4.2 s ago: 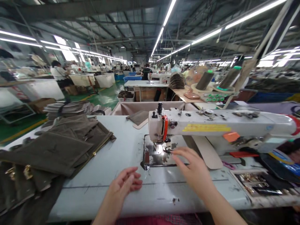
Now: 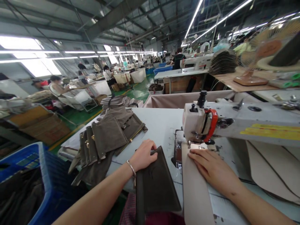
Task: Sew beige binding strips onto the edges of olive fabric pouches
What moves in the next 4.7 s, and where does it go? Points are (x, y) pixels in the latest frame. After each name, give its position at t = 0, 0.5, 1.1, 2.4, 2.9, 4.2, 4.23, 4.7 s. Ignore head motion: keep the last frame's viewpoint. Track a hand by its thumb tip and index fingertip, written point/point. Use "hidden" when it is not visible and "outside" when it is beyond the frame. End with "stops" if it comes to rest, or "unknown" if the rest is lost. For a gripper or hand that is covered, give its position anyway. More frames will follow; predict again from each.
olive zippered fabric pouch: (157, 184) (172, 183) (178, 177) (177, 180) (176, 178) (177, 180) (177, 180) (177, 177)
beige rounded binding strip: (196, 187) (200, 188) (203, 185) (204, 196) (203, 188) (202, 187) stops
left hand: (156, 153)/(156, 151) (185, 149)/(186, 149) (186, 145)/(186, 147) (187, 160)/(192, 152) stops

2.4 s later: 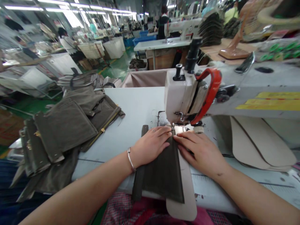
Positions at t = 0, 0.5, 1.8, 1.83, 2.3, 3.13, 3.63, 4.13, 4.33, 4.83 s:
olive zippered fabric pouch: (159, 167) (158, 166) (159, 168) (158, 168) (158, 164) (158, 157) (158, 157) (157, 154) (157, 150) (157, 138)
beige rounded binding strip: (186, 178) (185, 171) (185, 169) (185, 168) (184, 168) (183, 164) (183, 162) (182, 156) (181, 152) (180, 142)
left hand: (170, 144)/(175, 135) (170, 144)/(174, 135) (171, 143)/(174, 134) (171, 143)/(174, 134) (170, 142)/(174, 133) (173, 201)/(180, 194) (174, 203)/(179, 197) (175, 194)/(177, 190) (173, 188)/(175, 182) (173, 170)/(173, 168)
right hand: (181, 146)/(174, 138) (182, 146)/(174, 138) (181, 146)/(175, 137) (182, 146)/(175, 136) (183, 147)/(174, 137) (196, 194)/(186, 195) (196, 204)/(182, 195) unknown

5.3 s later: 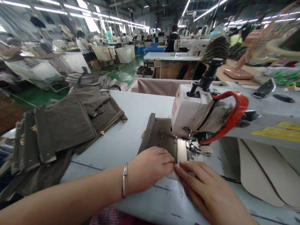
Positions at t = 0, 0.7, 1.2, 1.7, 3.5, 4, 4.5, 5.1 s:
olive zippered fabric pouch: (159, 140) (159, 127) (160, 122) (156, 123) hidden hidden hidden hidden
olive zippered fabric pouch: (64, 127) (64, 127) (64, 127) (64, 127) (64, 127) (53, 124) (114, 149) (139, 186)
beige rounded binding strip: (182, 150) (181, 142) (182, 141) (178, 142) hidden hidden hidden hidden
beige rounded binding strip: (274, 166) (274, 166) (274, 166) (274, 166) (177, 177) hidden hidden (176, 187)
left hand: (172, 173)/(173, 170) (172, 156)/(175, 152) (172, 151)/(173, 148) (171, 151)/(174, 147) (175, 171)/(180, 152) (100, 143)/(111, 130) (95, 195)/(112, 171) (160, 146)/(159, 144)
right hand: (188, 183)/(176, 168) (185, 170)/(178, 155) (182, 164)/(179, 146) (183, 164)/(179, 146) unknown

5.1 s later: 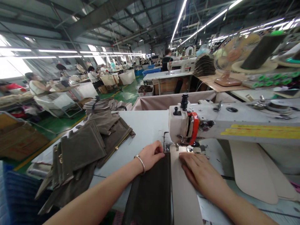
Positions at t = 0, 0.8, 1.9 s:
olive zippered fabric pouch: (151, 191) (167, 184) (168, 186)
beige rounded binding strip: (184, 191) (192, 193) (193, 196)
left hand: (165, 154)/(164, 153) (175, 149)/(175, 151) (175, 146)/(175, 148)

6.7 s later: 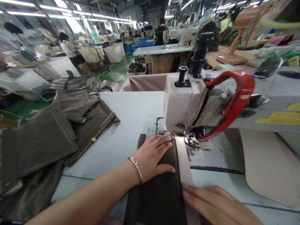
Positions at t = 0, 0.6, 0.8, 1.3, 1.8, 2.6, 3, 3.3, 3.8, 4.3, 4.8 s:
olive zippered fabric pouch: (156, 189) (155, 189) (155, 190) (156, 189) (156, 185) (156, 183) (153, 164) (154, 157) (155, 148) (155, 137) (154, 129)
beige rounded binding strip: hidden (188, 194) (188, 196) (188, 193) (189, 193) (188, 187) (183, 169) (183, 163) (182, 155) (180, 148) (179, 142)
left hand: (177, 175)/(173, 146) (177, 173)/(175, 143) (177, 173)/(175, 144) (177, 171)/(175, 143) (175, 169)/(174, 142) outside/(183, 222) (173, 200)/(177, 195) (174, 190)/(177, 186) (175, 187)/(177, 182) (173, 169)/(174, 168) (173, 156)/(171, 156)

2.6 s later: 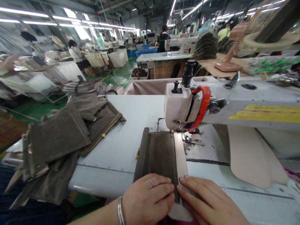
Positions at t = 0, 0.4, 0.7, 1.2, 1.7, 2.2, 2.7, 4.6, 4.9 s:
olive zippered fabric pouch: (157, 162) (155, 151) (156, 146) (157, 140) (157, 133) (156, 126) (156, 120) (141, 90) hidden
beige rounded binding strip: (181, 166) (178, 155) (179, 151) (178, 146) (177, 141) (176, 137) (177, 135) (151, 92) hidden
beige rounded binding strip: (247, 154) (247, 154) (247, 154) (247, 154) (247, 154) (247, 154) (247, 154) hidden (179, 172)
left hand: (174, 204)/(178, 199) (171, 184)/(174, 181) (172, 176)/(175, 174) (173, 173)/(175, 171) (172, 160)/(172, 160) (172, 150)/(170, 150) (171, 144)/(172, 143) (163, 140)/(166, 131) (173, 162)/(176, 145)
right hand: (193, 205)/(180, 190) (191, 193)/(178, 181) (190, 187)/(180, 176) (189, 184)/(178, 168) (184, 174)/(175, 159) (180, 165)/(174, 149) (177, 158)/(173, 141) unknown

